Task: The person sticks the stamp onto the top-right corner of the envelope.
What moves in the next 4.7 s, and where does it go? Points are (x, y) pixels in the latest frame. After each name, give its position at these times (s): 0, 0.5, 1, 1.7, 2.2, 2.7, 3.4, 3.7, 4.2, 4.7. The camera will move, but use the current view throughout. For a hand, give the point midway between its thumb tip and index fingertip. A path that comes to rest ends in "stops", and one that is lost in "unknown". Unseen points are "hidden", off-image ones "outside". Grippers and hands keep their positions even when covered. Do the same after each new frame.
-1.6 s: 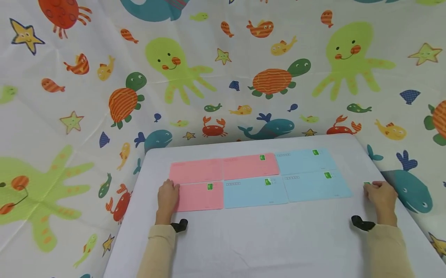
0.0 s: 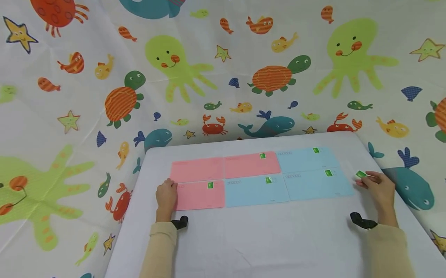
green postage stamp: (361, 175) (353, 171) (347, 169) (340, 165) (328, 160) (320, 158) (307, 154) (304, 154) (293, 152) (283, 152)
right hand: (364, 175) (353, 171) (348, 168) (339, 164) (329, 160) (321, 158) (308, 154) (304, 153) (294, 152) (284, 150)

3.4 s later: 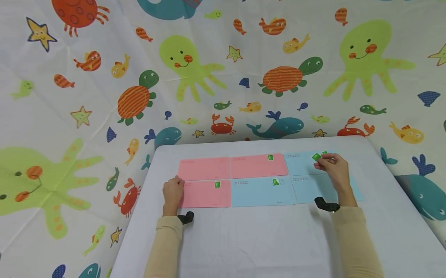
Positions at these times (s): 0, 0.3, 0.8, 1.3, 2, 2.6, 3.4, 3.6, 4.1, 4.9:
green postage stamp: (316, 157) (313, 156) (302, 154) (292, 154) (277, 153) (262, 155) (243, 158) (237, 160) (227, 161) (217, 160)
right hand: (317, 156) (314, 156) (303, 154) (292, 152) (278, 151) (261, 153) (242, 157) (235, 158) (224, 160) (215, 159)

